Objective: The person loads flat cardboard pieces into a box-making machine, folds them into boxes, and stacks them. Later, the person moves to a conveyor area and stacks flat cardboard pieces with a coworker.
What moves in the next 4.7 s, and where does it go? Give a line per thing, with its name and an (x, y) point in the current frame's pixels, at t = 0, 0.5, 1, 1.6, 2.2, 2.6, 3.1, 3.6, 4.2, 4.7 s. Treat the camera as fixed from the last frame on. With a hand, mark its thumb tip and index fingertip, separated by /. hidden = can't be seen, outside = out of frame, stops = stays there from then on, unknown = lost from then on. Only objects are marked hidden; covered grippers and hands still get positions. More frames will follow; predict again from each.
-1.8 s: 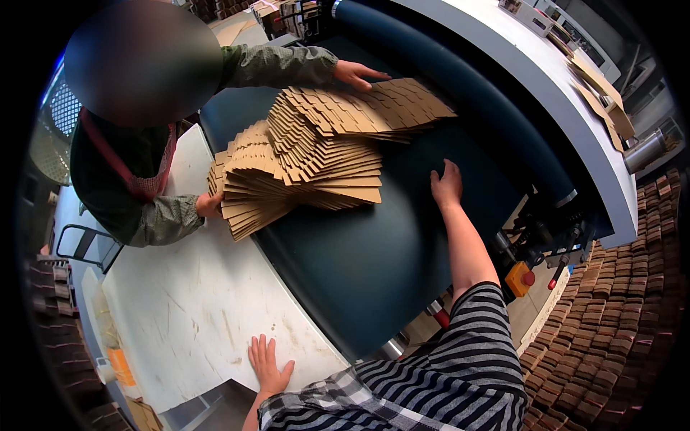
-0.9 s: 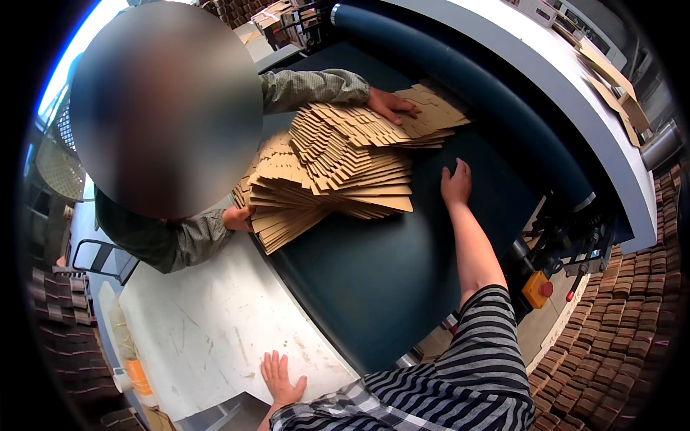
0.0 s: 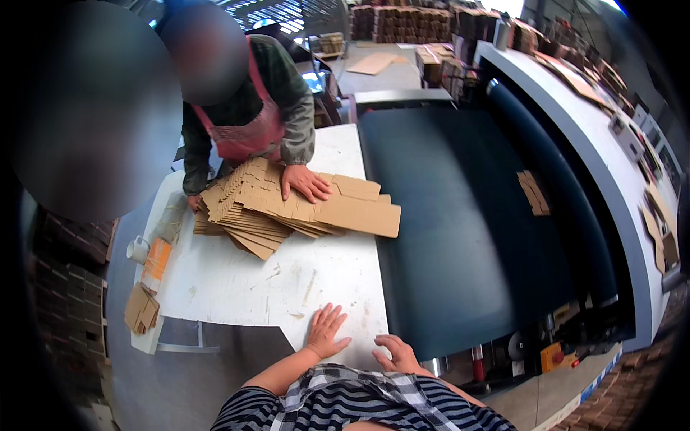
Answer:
left hand: (350, 339)/(347, 315) (338, 340)/(334, 317) (294, 351)/(285, 330) (323, 340)/(320, 316) (332, 341)/(330, 315) (339, 330)/(336, 303) (343, 328)/(339, 302) (345, 331)/(341, 307) (345, 328)/(342, 305) (345, 325)/(342, 301)
right hand: (377, 352)/(381, 339) (366, 358)/(369, 341) (367, 358)/(372, 339) (371, 369)/(383, 354) (362, 352)/(368, 335) (364, 355)/(372, 338) (356, 338)/(360, 316) (267, 212)/(259, 181) (329, 301)/(325, 278) (368, 352)/(372, 333)

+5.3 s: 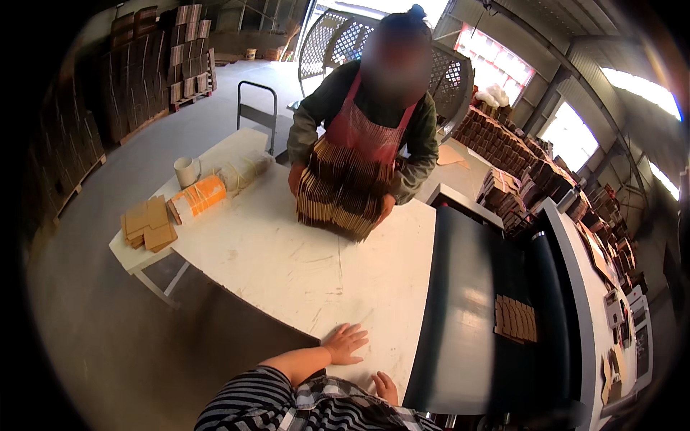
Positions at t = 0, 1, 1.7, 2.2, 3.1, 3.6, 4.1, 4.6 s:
right hand: (361, 390)/(373, 377) (360, 389)/(372, 376) (380, 372)/(394, 359) (394, 356)/(407, 343) (374, 361)/(384, 347) stops

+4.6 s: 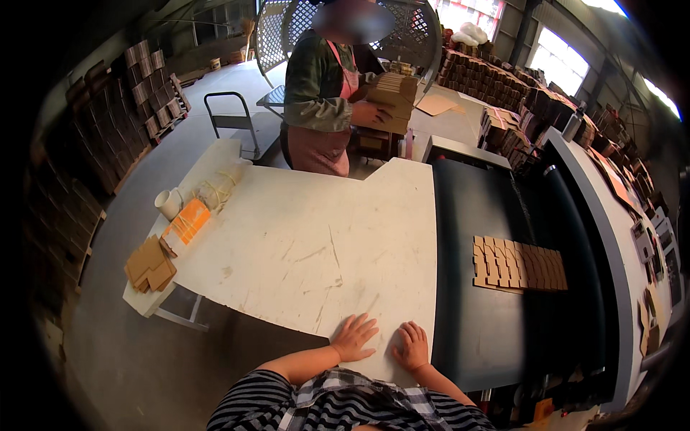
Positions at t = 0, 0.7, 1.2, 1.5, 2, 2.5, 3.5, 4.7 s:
stack of flat brown cardboard blanks: (517, 265) (517, 265) (517, 265) (517, 265) (517, 265) (530, 266) (536, 273) (537, 266)
left hand: (373, 351)/(377, 329) (364, 348)/(371, 328) (365, 350)/(372, 329) (365, 350)/(373, 331) (450, 255)/(446, 260) (477, 257)/(474, 255) (508, 268)/(502, 263) (480, 272)/(475, 269)
right hand: (395, 347)/(401, 330) (389, 345)/(398, 328) (450, 278)/(463, 262) (449, 278)/(457, 264) (456, 277)/(463, 264) (470, 286)/(485, 270) (491, 322)/(506, 308) (471, 326)/(483, 312)

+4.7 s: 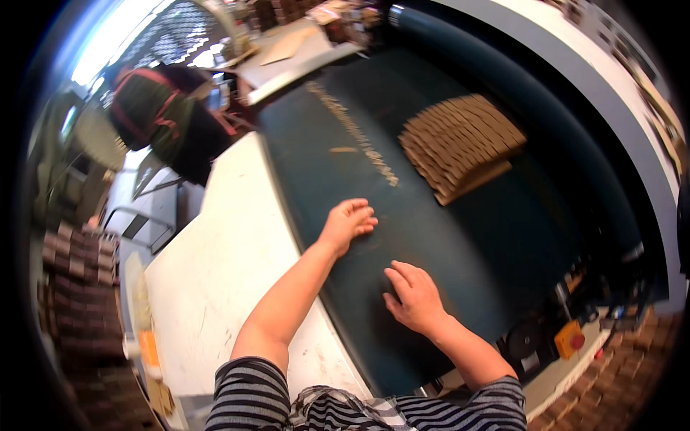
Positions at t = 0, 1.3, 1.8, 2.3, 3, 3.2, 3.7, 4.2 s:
left hand: (368, 208)/(366, 203) (305, 343)/(282, 325) (305, 345)/(281, 326) (308, 336)/(285, 318) (307, 335)/(290, 318) (305, 334)/(288, 317) (308, 339)/(288, 324) (294, 304)/(280, 281)
right hand: (390, 296)/(391, 271) (438, 173)/(427, 156) (442, 163)/(430, 145) (346, 274)/(345, 249) (332, 287)/(340, 265) (306, 341)/(307, 320) (360, 400)/(360, 385) (361, 407)/(363, 395)

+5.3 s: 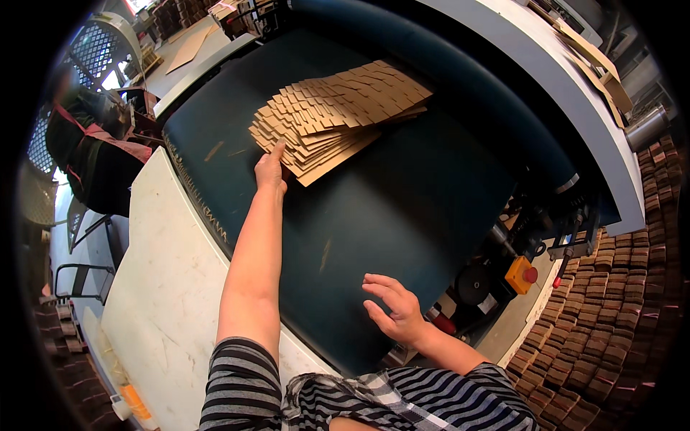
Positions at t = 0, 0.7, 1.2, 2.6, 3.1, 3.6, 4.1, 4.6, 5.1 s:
stack of flat brown cardboard blanks: (332, 116) (340, 115) (341, 119) (349, 115) (344, 111) (348, 118) (336, 125) (340, 126) (303, 154)
left hand: (281, 139)/(281, 143) (309, 139)/(303, 135) (317, 142)/(313, 137) (315, 133)/(316, 132) (320, 136)/(314, 130) (319, 148)/(316, 138) (305, 161)/(300, 148) (307, 159)/(303, 146) (278, 211)/(271, 190)
right hand: (369, 305)/(368, 288) (361, 130)/(376, 108) (326, 120)/(354, 91) (336, 118)/(365, 88) (330, 133)/(357, 87) (328, 142)/(352, 96) (319, 137)/(350, 99) (357, 201)/(366, 191) (340, 264)/(342, 255)

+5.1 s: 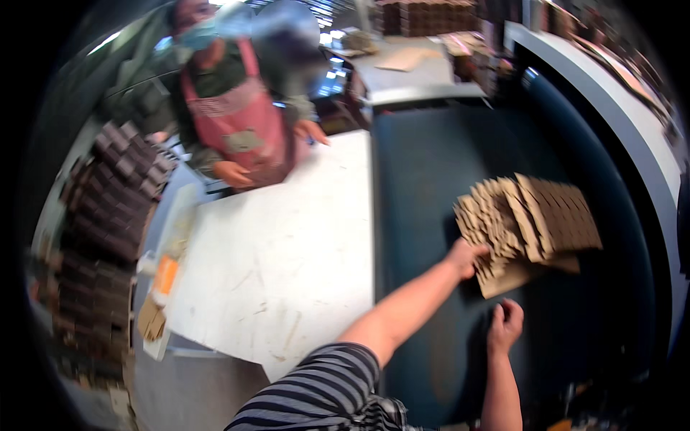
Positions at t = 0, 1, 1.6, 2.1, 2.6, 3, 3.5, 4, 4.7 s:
stack of flat brown cardboard blanks: (521, 228) (506, 237) (492, 235) (495, 233) (498, 232) (504, 230) (505, 231) (503, 230) (509, 229)
left hand: (489, 249)/(491, 234) (455, 251)/(456, 233) (456, 253)/(458, 236) (459, 257)/(460, 237) (454, 258)/(456, 238) (454, 258)/(455, 237) (450, 257)/(453, 238) stops
right hand: (500, 307)/(505, 302) (519, 252)/(543, 235) (510, 202)/(542, 193) (515, 196)/(545, 199) (529, 191)/(559, 197) (527, 193)/(556, 200) (526, 195)/(554, 203) (542, 193)/(557, 205) (523, 193)/(556, 200)

